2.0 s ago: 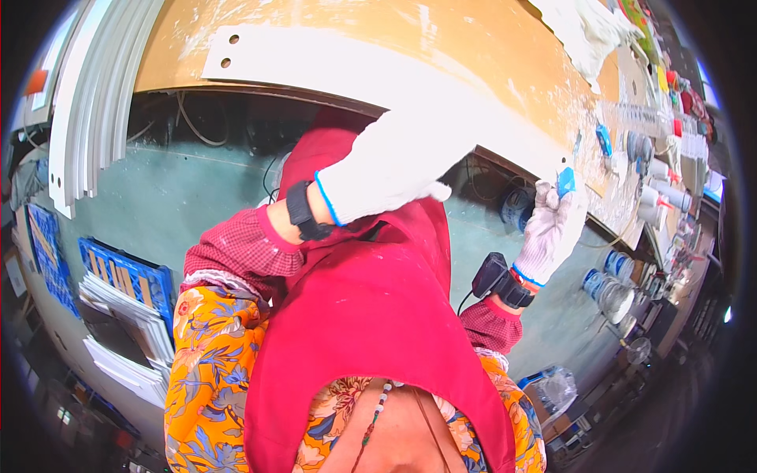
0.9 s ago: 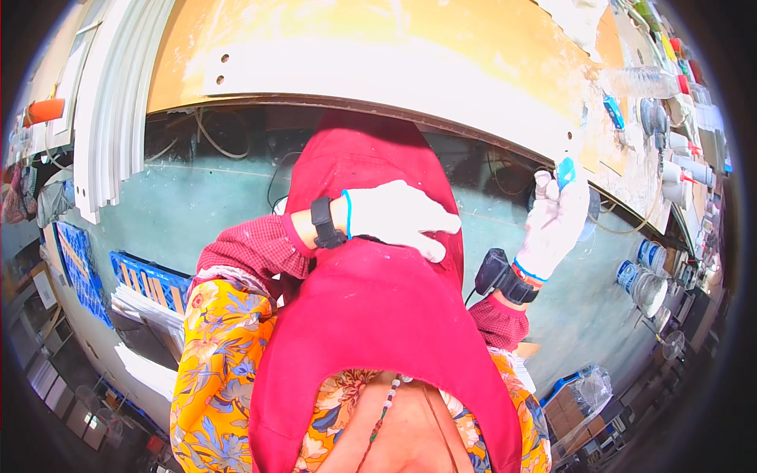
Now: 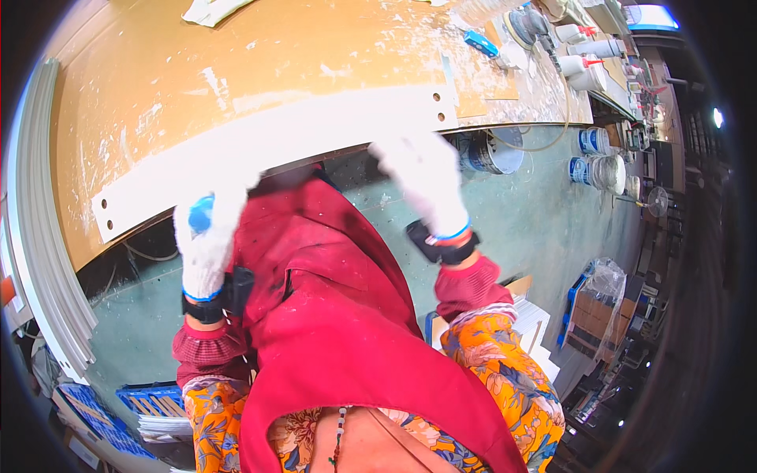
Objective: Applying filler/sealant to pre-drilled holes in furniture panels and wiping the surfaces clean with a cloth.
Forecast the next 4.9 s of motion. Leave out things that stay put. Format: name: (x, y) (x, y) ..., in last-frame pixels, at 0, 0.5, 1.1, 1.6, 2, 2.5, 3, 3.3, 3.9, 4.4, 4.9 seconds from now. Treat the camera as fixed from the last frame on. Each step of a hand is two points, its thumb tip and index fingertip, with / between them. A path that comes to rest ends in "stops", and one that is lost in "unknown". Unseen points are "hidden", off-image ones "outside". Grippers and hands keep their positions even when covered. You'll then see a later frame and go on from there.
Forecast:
small blue scraper: (201, 213) (162, 193) (178, 180) (183, 189) (179, 194) (183, 198) (182, 200) (179, 200) (187, 205) (177, 214) (128, 294)
long white drilled panel: (270, 136) (265, 133) (266, 125) (266, 125) (260, 128) (266, 126) (265, 129) (262, 131) (264, 128) (251, 130) (281, 116)
left hand: (242, 194)/(233, 185) (189, 181)/(164, 165) (202, 182)/(178, 170) (212, 175)/(185, 165) (204, 179)/(175, 167) (202, 178)/(180, 175) (203, 181)/(181, 176) (200, 183)/(179, 180) (201, 187)/(179, 182) (190, 191)/(169, 192) (138, 256)/(119, 268)
right hand: (383, 157)/(376, 140) (454, 68)/(462, 58) (475, 92)/(482, 84) (406, 93)/(415, 73) (353, 118)/(354, 98) (393, 95)/(404, 71) (406, 93)/(418, 72) (328, 134)/(325, 115) (317, 126)/(312, 105) (262, 147)/(253, 131) (391, 83)/(405, 59)

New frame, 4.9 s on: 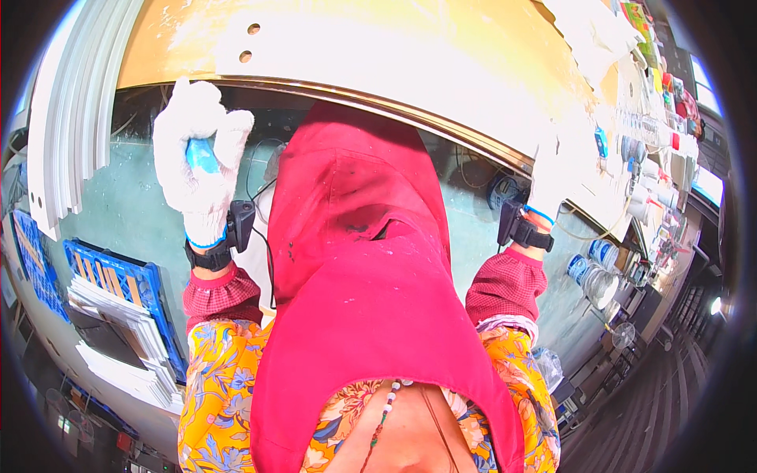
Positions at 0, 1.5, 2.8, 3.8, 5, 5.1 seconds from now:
small blue scraper: (201, 155) (224, 137) (198, 166) (176, 170) (475, 179) (475, 192)
long white drilled panel: (426, 80) (403, 80) (435, 85) stops
left hand: (243, 116)/(217, 115) (276, 108)/(260, 107) (234, 133)/(213, 138) (210, 143)/(196, 140) (498, 204)/(503, 154) (490, 211)/(516, 153)
right hand: (545, 130)/(562, 121) (570, 176)/(579, 174) (366, 75)/(366, 54) (344, 141)/(337, 126) (472, 204)/(485, 172) (476, 204)/(490, 176)

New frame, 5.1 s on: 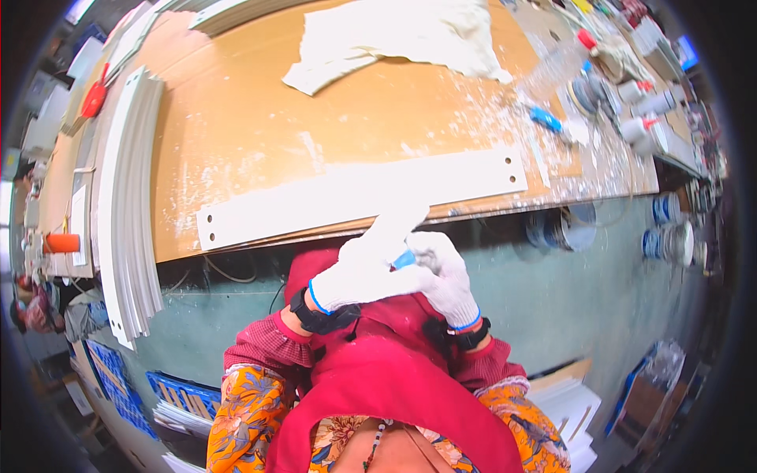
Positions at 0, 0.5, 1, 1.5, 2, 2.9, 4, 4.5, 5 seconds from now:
small blue scraper: (405, 259) (547, 185) (524, 146) (541, 161) (538, 171) (538, 171) hidden hidden hidden
long white drilled panel: (361, 190) (371, 185) (284, 221) (100, 188) (116, 163) (116, 153) (113, 214) stops
white wiping cloth: (396, 35) (396, 35) (396, 35) (396, 35) (396, 35) (368, 11) (500, 17) (510, 28) (510, 28)
bunch of long white panels: (254, 9) (254, 9) (254, 9) (254, 9) (254, 9) (254, 9) (254, 9) outside outside
left hand: (417, 270)/(413, 209) (363, 214)/(356, 159) (281, 248)/(249, 220) (112, 220)/(84, 202) (128, 186)/(106, 170) (127, 188)/(102, 176) (115, 145)/(92, 118) (195, 34)/(194, 36) (193, 34)/(196, 31)
right hand: (407, 269)/(412, 239) (543, 197)/(547, 192) (529, 158)/(532, 151) (548, 160)/(558, 149) (560, 175)/(566, 166) (297, 106)/(286, 84) (422, 2)/(430, 4) outside outside

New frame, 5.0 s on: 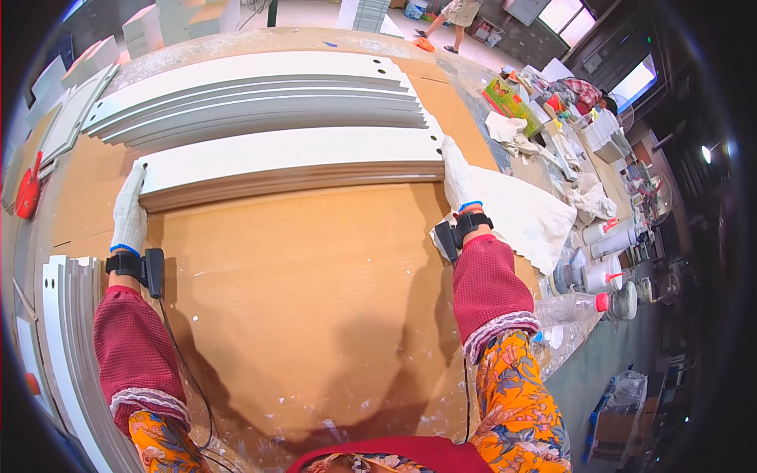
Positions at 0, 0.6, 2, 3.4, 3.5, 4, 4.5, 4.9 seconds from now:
bunch of long white panels: (291, 162) (290, 323) (341, 442) (336, 358) (339, 358) (337, 343) (329, 335) (329, 377)
left hand: (135, 174)/(139, 163) (125, 346)/(126, 328) (165, 435)/(168, 416) (190, 357)/(180, 348) (179, 347)/(174, 342) (177, 318)/(175, 329) (173, 326)/(163, 325) (178, 371)/(164, 363)
right hand: (446, 143)/(442, 139) (463, 249)/(448, 237) (514, 387)/(513, 365) (481, 292)/(484, 280) (477, 294)/(486, 283) (477, 276)/(482, 274) (470, 274)/(477, 248) (465, 309)/(479, 279)

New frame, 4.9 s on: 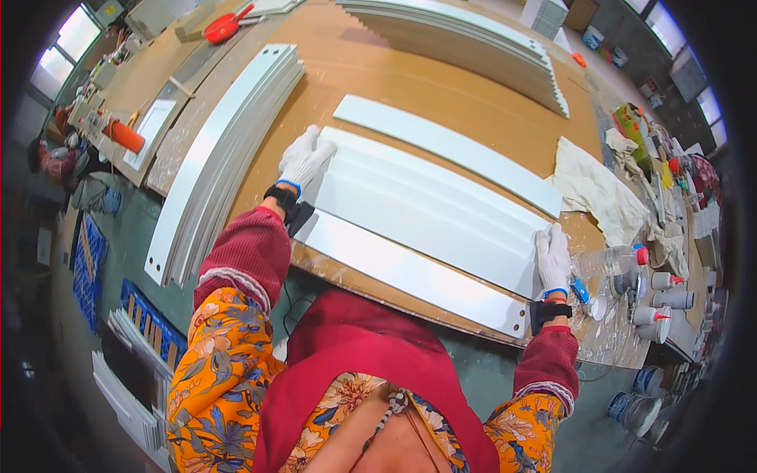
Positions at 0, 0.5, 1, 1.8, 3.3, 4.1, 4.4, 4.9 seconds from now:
bunch of long white panels: (432, 207) (438, 194) (445, 173) (445, 171) (453, 151) (438, 169) stops
long white drilled panel: (408, 273) (408, 273) (408, 273) (408, 273) (408, 273) (408, 273) (388, 263) (401, 272)
left hand: (332, 145)/(318, 143) (343, 140)/(326, 138) (345, 128)/(335, 131) (341, 128)/(330, 134) (353, 143)/(336, 134) (324, 163)/(310, 141) (310, 266)/(308, 216) (310, 258)/(309, 218)
right hand: (543, 235)/(561, 224) (543, 234)/(556, 227) (547, 210)/(560, 207) (551, 221)/(565, 219) (543, 232)/(564, 223) (535, 274)/(553, 258) (489, 332)/(509, 308) (500, 331)/(529, 295)

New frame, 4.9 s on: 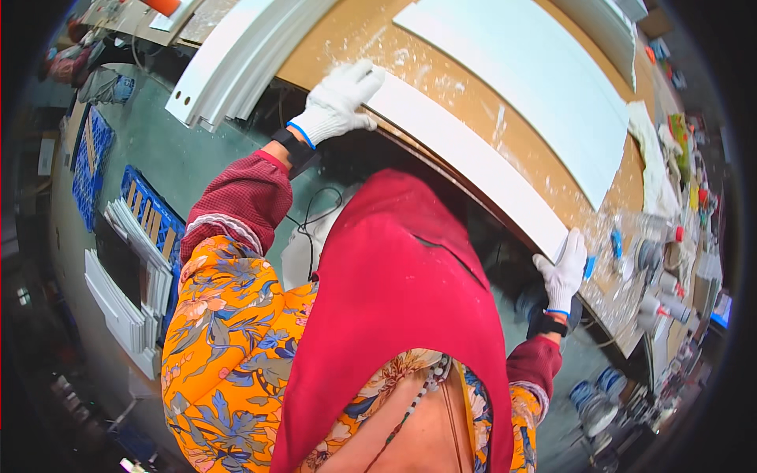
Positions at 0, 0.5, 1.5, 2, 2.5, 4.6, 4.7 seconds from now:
bunch of long white panels: (538, 77) (538, 77) (538, 77) (540, 67) (532, 75) (526, 88) (527, 87)
long white drilled panel: (473, 160) (491, 130) (487, 138) (476, 154) stops
left hand: (371, 123)/(383, 77) (377, 49)/(371, 25) (406, 27)/(382, 28) outside outside (401, 47)/(374, 35) (403, 51)/(376, 36)
right hand: (541, 258)/(578, 230) (577, 238)/(598, 222) (591, 209)/(594, 215) (615, 157)/(622, 170) (619, 132)/(628, 144) (599, 185)/(606, 197) (598, 187)/(606, 199)

